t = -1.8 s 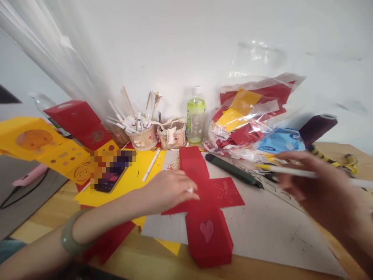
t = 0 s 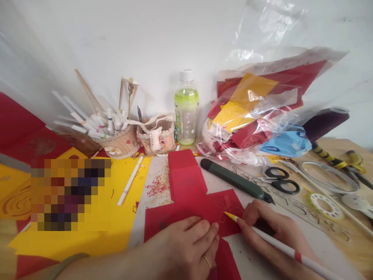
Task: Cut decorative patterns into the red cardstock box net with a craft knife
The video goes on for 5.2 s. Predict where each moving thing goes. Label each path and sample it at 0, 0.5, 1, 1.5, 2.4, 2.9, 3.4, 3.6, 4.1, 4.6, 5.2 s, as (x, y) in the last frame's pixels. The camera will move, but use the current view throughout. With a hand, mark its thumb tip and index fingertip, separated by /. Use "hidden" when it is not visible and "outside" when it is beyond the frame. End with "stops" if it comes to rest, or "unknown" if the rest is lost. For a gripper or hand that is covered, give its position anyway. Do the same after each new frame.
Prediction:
white marker with yellow tip: (281, 247) (280, 246) (285, 248) (282, 247) (280, 250) (279, 252) (278, 255) (280, 256) (283, 256) stops
right hand: (239, 216)/(251, 234) (237, 219)/(250, 235) (240, 216)/(254, 235) (239, 216)/(253, 235) (236, 222)/(247, 237) (234, 224)/(248, 242) (236, 228)/(249, 246) (236, 226)/(250, 245) (238, 226)/(254, 245) (238, 227)/(255, 246) (238, 223)/(254, 241)

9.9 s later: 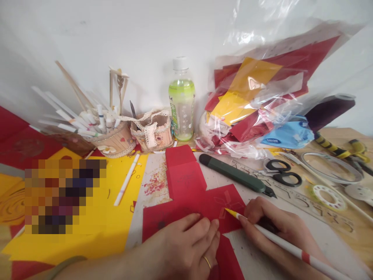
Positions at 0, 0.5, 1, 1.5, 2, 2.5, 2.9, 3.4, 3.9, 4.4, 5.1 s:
white marker with yellow tip: (286, 246) (287, 252) (286, 252) (284, 253) (284, 251) (284, 246) (283, 246) (284, 254) (297, 236) (292, 243) (297, 243)
right hand: (240, 215)/(254, 232) (239, 218)/(255, 236) (238, 219)/(254, 238) (237, 223)/(253, 241) (238, 221)/(252, 238) (239, 218)/(252, 234) (238, 218)/(252, 234) (239, 222)/(255, 240) (244, 210)/(260, 224) (241, 212)/(253, 228) (244, 211)/(255, 229)

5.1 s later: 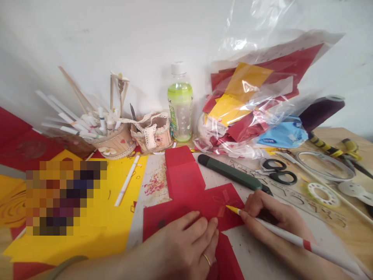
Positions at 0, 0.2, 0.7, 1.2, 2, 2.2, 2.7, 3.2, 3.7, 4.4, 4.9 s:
white marker with yellow tip: (291, 237) (289, 240) (285, 245) (292, 241) (283, 239) (283, 239) (280, 244) (292, 242) (293, 234) (331, 211) (275, 195)
left hand: (216, 250)/(221, 233) (216, 252)/(221, 234) (216, 252)/(221, 233) (215, 253)/(220, 234) (214, 252)/(220, 234) (214, 252)/(221, 234) (214, 252)/(220, 234) (212, 250)/(220, 235) (218, 253)/(220, 235) (195, 206)/(200, 201) (208, 193)/(217, 195)
right hand: (241, 209)/(252, 225) (239, 212)/(251, 228) (237, 216)/(252, 234) (239, 213)/(249, 229) (236, 212)/(245, 227) (235, 212)/(245, 227) (233, 219)/(247, 235) (239, 212)/(250, 227) (242, 206)/(255, 221) (301, 181)/(280, 204) (242, 189)/(256, 197)

